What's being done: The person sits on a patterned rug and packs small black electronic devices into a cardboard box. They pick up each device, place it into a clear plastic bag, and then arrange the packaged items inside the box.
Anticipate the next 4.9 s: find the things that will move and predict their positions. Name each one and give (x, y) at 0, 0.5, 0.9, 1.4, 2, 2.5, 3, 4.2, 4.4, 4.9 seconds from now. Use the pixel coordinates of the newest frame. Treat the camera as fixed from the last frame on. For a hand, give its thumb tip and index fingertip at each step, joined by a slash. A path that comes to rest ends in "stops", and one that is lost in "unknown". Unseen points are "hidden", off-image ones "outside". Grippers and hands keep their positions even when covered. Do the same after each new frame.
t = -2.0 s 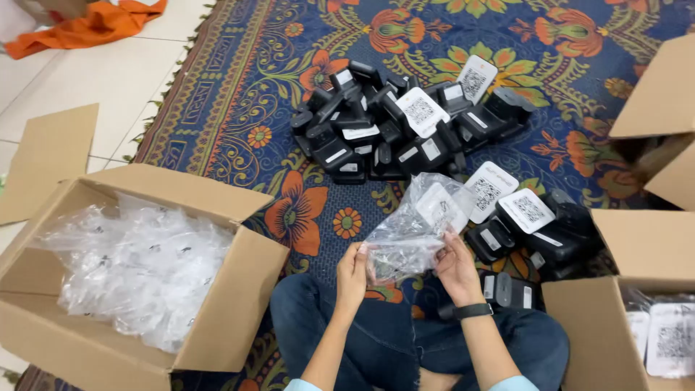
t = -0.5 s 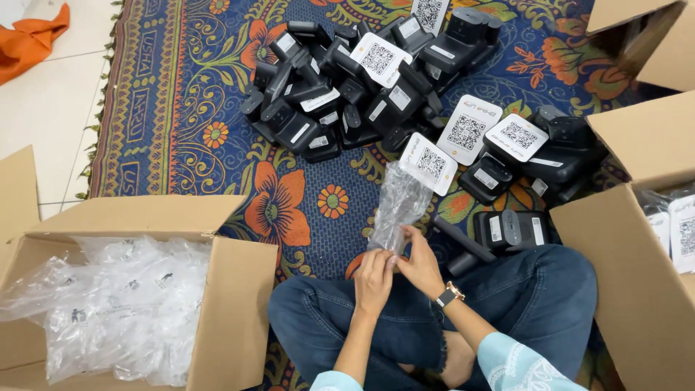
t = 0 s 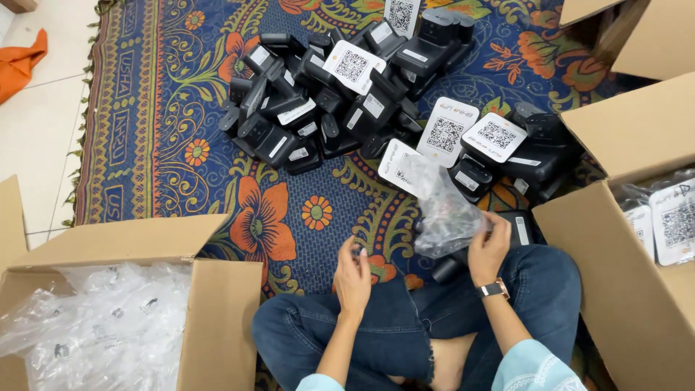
black QR code device with white face: (408, 171) (404, 167) (371, 204) (344, 285) (350, 299) (333, 284) (348, 289) (331, 272) (342, 276) (349, 260)
clear plastic bag: (445, 215) (448, 212) (443, 199) (381, 208) (371, 209) (374, 226) (392, 223) (364, 216) (370, 219) (356, 237)
left hand: (364, 252)/(352, 238) (418, 183)/(411, 189) (353, 211)/(350, 206) (323, 280)/(338, 271) (333, 292)/(344, 279) (312, 277)/(330, 270) (333, 280)/(341, 272) (311, 270)/(313, 268) (323, 273)/(322, 274) (336, 285)/(326, 299)
right hand: (483, 222)/(486, 215) (474, 222)/(485, 219) (469, 225)/(480, 203) (376, 230)/(381, 225) (355, 219)/(365, 214) (356, 236)/(360, 238) (347, 245)/(341, 245) (356, 300)/(354, 272) (372, 271)/(368, 261) (362, 272)/(357, 266)

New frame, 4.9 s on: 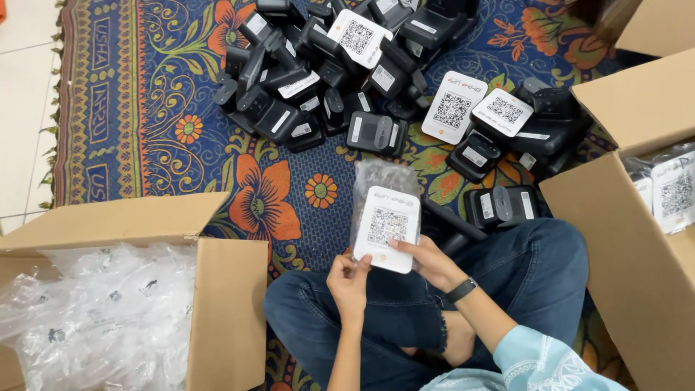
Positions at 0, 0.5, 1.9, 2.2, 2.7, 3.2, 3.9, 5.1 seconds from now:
black QR code device with white face: (388, 228) (388, 237) (404, 225) (407, 225) (419, 216) (624, 199) (663, 265) outside
clear plastic bag: (387, 209) (391, 233) (401, 220) (407, 221) (417, 215) (627, 195) (663, 265) outside
left hand: (367, 256)/(357, 270) (362, 234)/(363, 255) (392, 234)/(400, 237) (386, 225)/(372, 221) (410, 234)/(401, 221) (585, 183)/(568, 174) (642, 233)/(637, 230) outside
right hand: (394, 243)/(387, 238) (419, 233)/(409, 229) (425, 268)/(401, 236) (422, 246)/(411, 230) (422, 233)/(424, 195) (686, 217)/outside (688, 255)/(682, 273) outside

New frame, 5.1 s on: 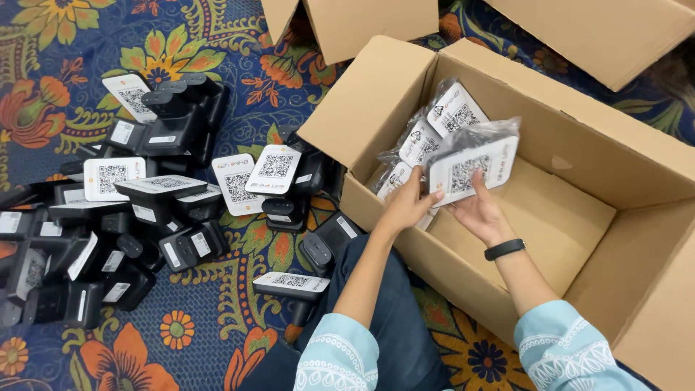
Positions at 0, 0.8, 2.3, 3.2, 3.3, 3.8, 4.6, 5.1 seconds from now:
black QR code device with white face: (472, 166) (435, 198) (448, 177) (434, 189) (430, 207) (423, 205) (419, 204) (404, 204)
clear plastic bag: (475, 160) (435, 196) (448, 177) (434, 189) (430, 207) (423, 205) (422, 204) (404, 204)
left hand: (440, 190)/(421, 170) (397, 194)/(395, 192) (396, 194)/(394, 190) (396, 195)/(395, 192) (396, 195)/(396, 191) (401, 194)/(399, 190) (398, 171)/(392, 161) (236, 332)/(236, 325)
right hand: (480, 172)/(456, 165) (450, 200)/(442, 193) (450, 179)/(476, 164) (439, 219)/(455, 167) (436, 240)/(448, 185) (424, 233)/(441, 186) (420, 225)/(442, 181) (396, 218)/(402, 192)

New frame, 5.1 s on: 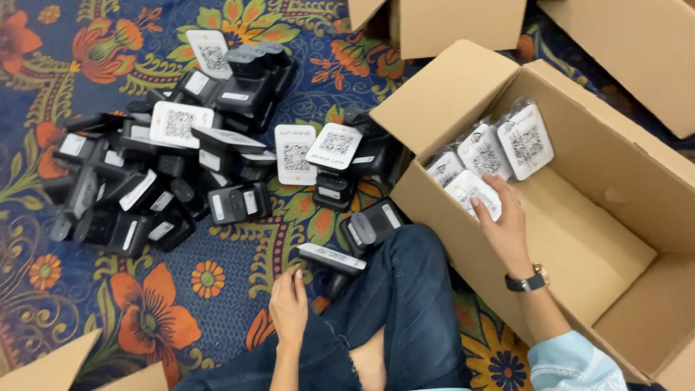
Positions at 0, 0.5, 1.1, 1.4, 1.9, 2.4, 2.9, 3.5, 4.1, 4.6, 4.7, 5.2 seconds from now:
black QR code device with white face: (474, 197) hidden hidden hidden hidden (490, 197) stops
clear plastic bag: (474, 197) hidden hidden hidden hidden (492, 198) stops
black QR code device with white face: (372, 225) (372, 225) (372, 225) (372, 225) (372, 225) (372, 225) (372, 225) (371, 221) (370, 216) (302, 266) (297, 300) (323, 316)
clear plastic bag: hidden hidden hidden hidden outside (317, 261) (313, 251) (379, 197) (394, 192) (361, 201) (362, 213) (291, 255)
left hand: (298, 273)/(296, 268) (204, 363)/(196, 355) outside outside outside (281, 305)/(279, 320) (313, 270)/(315, 268) (367, 239)/(357, 208) (380, 239)/(356, 206) (278, 285)/(265, 275) (261, 319)/(266, 301) (274, 334)/(293, 308)
right hand: (475, 201)/(486, 178) (192, 369)/(183, 363) outside outside (167, 342)/(145, 380) (360, 221)/(365, 207) (338, 263)/(341, 250) (406, 217)/(419, 200) (409, 213)/(416, 204) (394, 216)/(404, 193) (386, 219)/(399, 195) (328, 279)/(316, 268)

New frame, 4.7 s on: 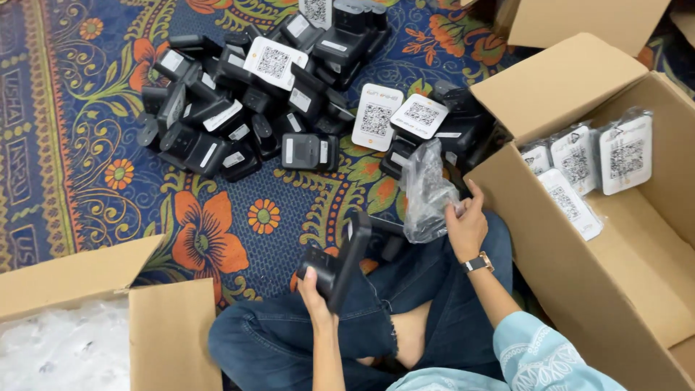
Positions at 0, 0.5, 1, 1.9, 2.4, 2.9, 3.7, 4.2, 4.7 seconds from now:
black QR code device with white face: (337, 264) (363, 284) (392, 274) (359, 286) (354, 285) (358, 278) (364, 256) (363, 258) (363, 265)
clear plastic bag: (427, 192) (352, 216) (391, 198) (360, 215) (346, 212) (345, 222) (356, 261) (363, 279) (361, 288)
left hand: (309, 271)/(313, 257) (320, 288)/(342, 268) (339, 290)/(341, 272) (314, 306)/(339, 292) (322, 303)/(326, 292) (344, 305)/(334, 299) (355, 299)/(362, 291) (350, 301)/(357, 291) (346, 317)/(362, 308)
right hand: (451, 204)/(470, 183) (384, 247)/(374, 235) (419, 227)/(412, 216) (364, 224)/(364, 221) (351, 254)/(343, 238) (362, 264)/(347, 237) (378, 262)/(368, 248) (385, 298)/(376, 276) (409, 287)/(380, 266)

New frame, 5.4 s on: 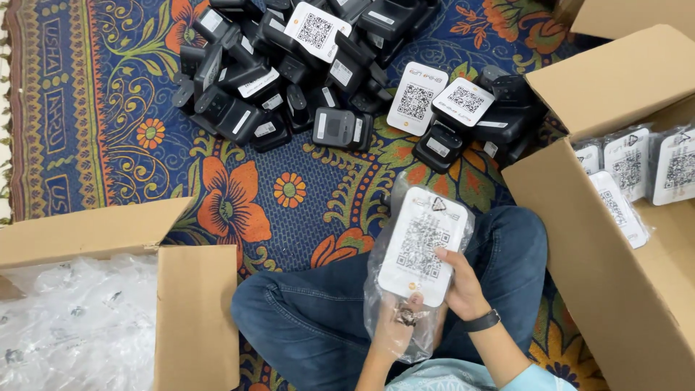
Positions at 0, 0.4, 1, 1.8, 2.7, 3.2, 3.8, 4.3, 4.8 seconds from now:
black QR code device with white face: (422, 247) (457, 235) (477, 226) (406, 253) (416, 269) (414, 284) (456, 297) (581, 226) outside
clear plastic bag: (416, 266) (439, 247) (456, 235) (393, 246) (416, 262) (414, 282) (456, 296) (587, 222) outside
left hand: (417, 298)/(410, 284) (414, 285)/(391, 249) (335, 296)/(328, 288) (377, 244)/(384, 246) (401, 274)/(381, 242) (406, 263)/(395, 266) (459, 287)/(442, 257) (542, 194)/(542, 198) (680, 200)/(664, 181)
right hand: (439, 254)/(430, 238) (472, 236)/(459, 222) (494, 228)/(486, 210) (429, 277)/(411, 269) (431, 242)/(422, 254) (416, 269)/(413, 247) (448, 274)/(447, 264) outside outside

